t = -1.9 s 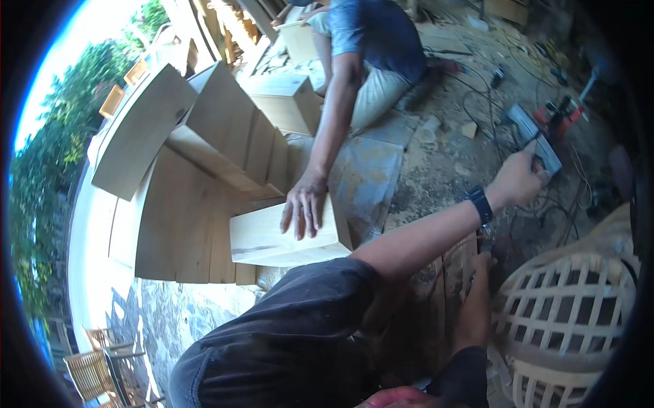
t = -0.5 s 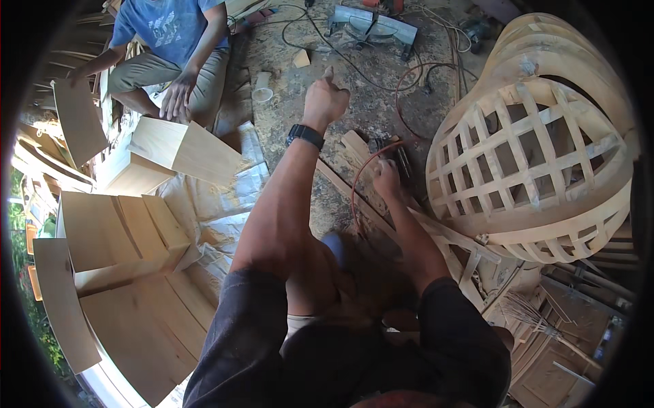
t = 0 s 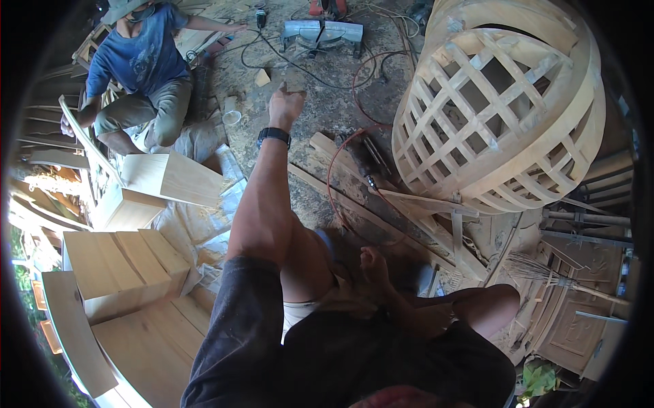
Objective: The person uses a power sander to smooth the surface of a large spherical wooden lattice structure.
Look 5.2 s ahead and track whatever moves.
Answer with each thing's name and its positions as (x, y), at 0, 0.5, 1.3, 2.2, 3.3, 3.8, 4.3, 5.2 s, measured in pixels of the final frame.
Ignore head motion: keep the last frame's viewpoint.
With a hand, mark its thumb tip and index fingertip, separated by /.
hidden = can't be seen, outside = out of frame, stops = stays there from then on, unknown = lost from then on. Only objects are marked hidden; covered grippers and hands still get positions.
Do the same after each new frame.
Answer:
angle grinder with sanding disc: (261, 17) (261, 17) (261, 17) (261, 66) (511, 176) (521, 186) (506, 190) (501, 244)
left hand: (305, 92)/(287, 83) (299, 87)/(291, 90) (289, 78)/(249, 82) (273, 77)/(247, 60) (511, 395)/(532, 364) outside outside unknown
right hand: (365, 251)/(363, 247) (391, 242)/(388, 238) (409, 248)/(410, 240) (417, 252)/(414, 248) (556, 259)/(570, 231) (575, 264)/(574, 220) (573, 257)/(566, 209) (598, 206)/(580, 207)

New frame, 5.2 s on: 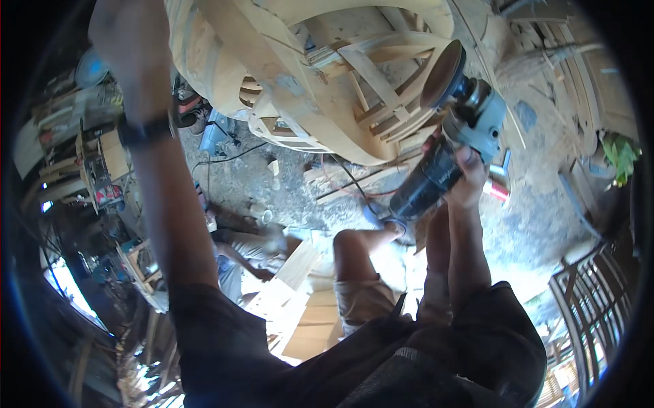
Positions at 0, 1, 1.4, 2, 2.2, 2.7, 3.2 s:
angle grinder with sanding disc: (450, 148) (391, 40) (394, 54) (374, 47) (369, 38) (358, 42) (410, 101)
right hand: (458, 156)/(464, 115) (362, 142)/(432, 124) (358, 140)/(429, 128) (350, 141)/(427, 121) (352, 141)/(427, 120) (339, 140)/(420, 116) (364, 148)/(430, 139)

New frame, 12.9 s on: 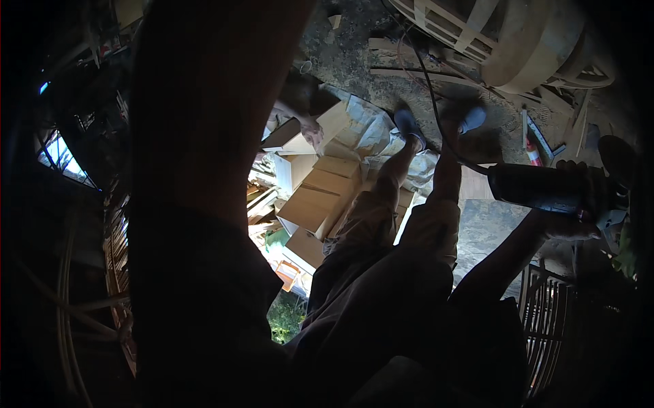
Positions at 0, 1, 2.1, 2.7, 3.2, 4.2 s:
angle grinder with sanding disc: (567, 191) (428, 135) (394, 126) (416, 134) (438, 140) (431, 141)
right hand: (595, 249)/(593, 170) (426, 155)/(459, 75) (381, 136)/(409, 87) (409, 146)/(434, 93) (436, 152)/(458, 101) (428, 153)/(455, 99)

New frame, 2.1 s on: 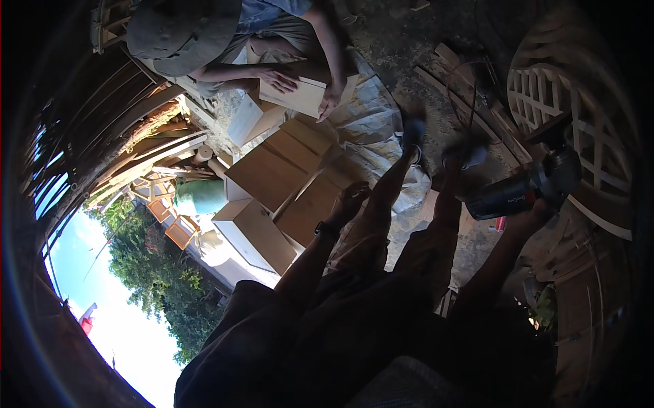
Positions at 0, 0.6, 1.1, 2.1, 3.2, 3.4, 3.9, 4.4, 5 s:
angle grinder with sanding disc: (531, 187) (539, 203) (539, 212) (537, 210) (539, 216) (539, 216) (539, 215) (539, 217) (545, 217)
left hand: (367, 194)/(368, 187) (378, 192)/(379, 183) (378, 200)/(379, 191) (384, 201)/(383, 192) (387, 199)/(388, 191) (385, 201)/(388, 191) (390, 200)/(390, 193) (396, 199)/(394, 190) (487, 224)/(488, 194)
right hand: (544, 202)/(548, 162) (552, 221)/(557, 180) (553, 230)/(557, 191) (549, 229)/(559, 190) (553, 235)/(555, 198) (553, 234)/(556, 197) (552, 235)/(562, 201) (548, 238)/(557, 205) (556, 233)/(555, 202)

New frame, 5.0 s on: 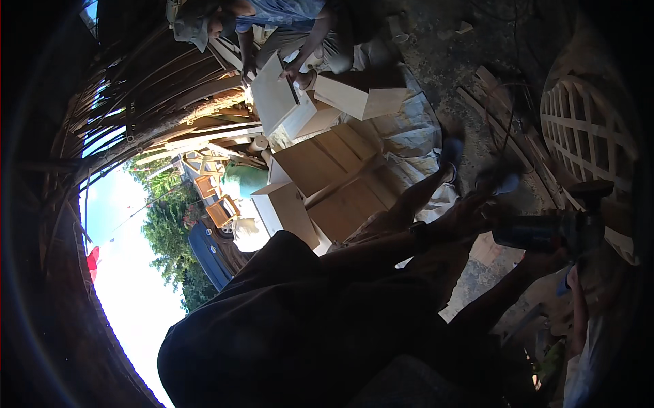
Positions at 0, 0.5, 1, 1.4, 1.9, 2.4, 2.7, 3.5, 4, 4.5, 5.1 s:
angle grinder with sanding disc: (557, 232) (558, 227) (553, 232) (548, 234) (569, 281) (599, 284) (615, 279) (620, 285) (608, 285) (588, 273) (599, 254)
left hand: (493, 227)/(497, 197) (505, 253)/(516, 218) (500, 255)/(517, 220) (489, 247)/(511, 220) unknown
right hand: (566, 247)/(570, 219) (569, 252)/(571, 211) (553, 245)/(564, 219) (542, 237)/(568, 241) (571, 286)/(576, 287) (605, 282)/(599, 288) (616, 278)/(615, 284) (623, 278)/(622, 290) (614, 284)/(607, 293) (596, 272)/(586, 278) (602, 250)/(597, 260)

